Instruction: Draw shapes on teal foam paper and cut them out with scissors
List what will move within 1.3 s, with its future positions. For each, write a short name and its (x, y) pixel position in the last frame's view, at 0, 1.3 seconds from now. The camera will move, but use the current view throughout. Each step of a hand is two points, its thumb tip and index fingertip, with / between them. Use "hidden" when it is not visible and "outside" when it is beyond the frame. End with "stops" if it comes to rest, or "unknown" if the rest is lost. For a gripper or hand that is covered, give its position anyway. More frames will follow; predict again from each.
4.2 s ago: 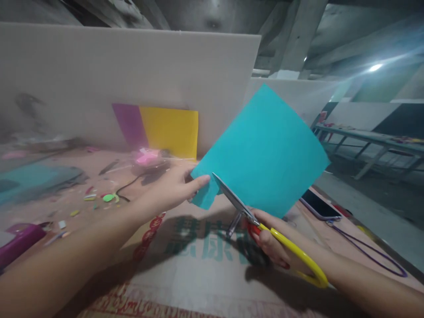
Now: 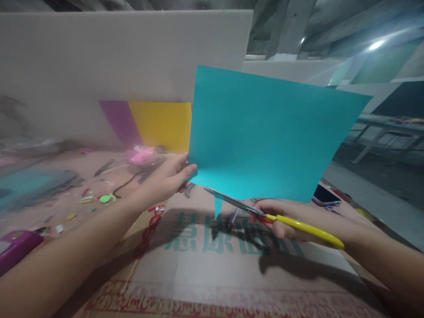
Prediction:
large teal foam sheet: (265, 137) (226, 189)
scissors with yellow and red handles: (266, 216) (270, 194)
small teal foam scrap: (219, 206) (214, 227)
left hand: (199, 167)/(198, 171) (211, 224)/(215, 225)
right hand: (261, 231)/(252, 224) (271, 197)/(258, 180)

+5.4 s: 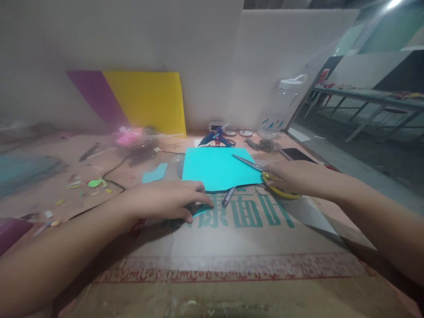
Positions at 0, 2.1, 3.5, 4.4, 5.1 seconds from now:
large teal foam sheet: (220, 168) (220, 168) (230, 123) (250, 170) (249, 175)
lavender pen: (229, 195) (226, 200) (314, 122) (287, 150) (270, 188)
left hand: (188, 216)/(210, 208) (196, 172)/(184, 178) (195, 143)/(191, 142) (214, 193)/(218, 194) (220, 207)/(228, 200)
right hand: (269, 182)/(257, 173) (243, 199)/(228, 194) (293, 120)/(280, 137) (274, 158)/(280, 158) (233, 195)/(233, 199)

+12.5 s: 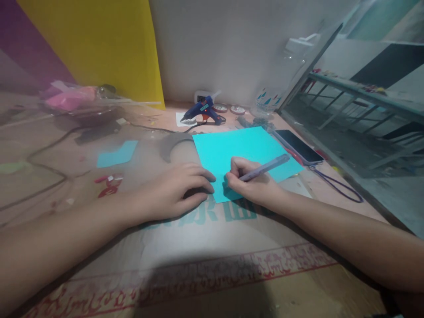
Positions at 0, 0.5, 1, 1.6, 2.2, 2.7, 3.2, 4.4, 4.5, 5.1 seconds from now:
right hand: (227, 177)/(239, 180) (229, 179)/(241, 182) (223, 177)/(237, 182) (223, 179)/(235, 183) (217, 180)/(233, 183) (224, 174)/(238, 179) (221, 182)/(235, 184) (223, 181)/(237, 184) (225, 180)/(240, 184) (222, 185)/(235, 188)

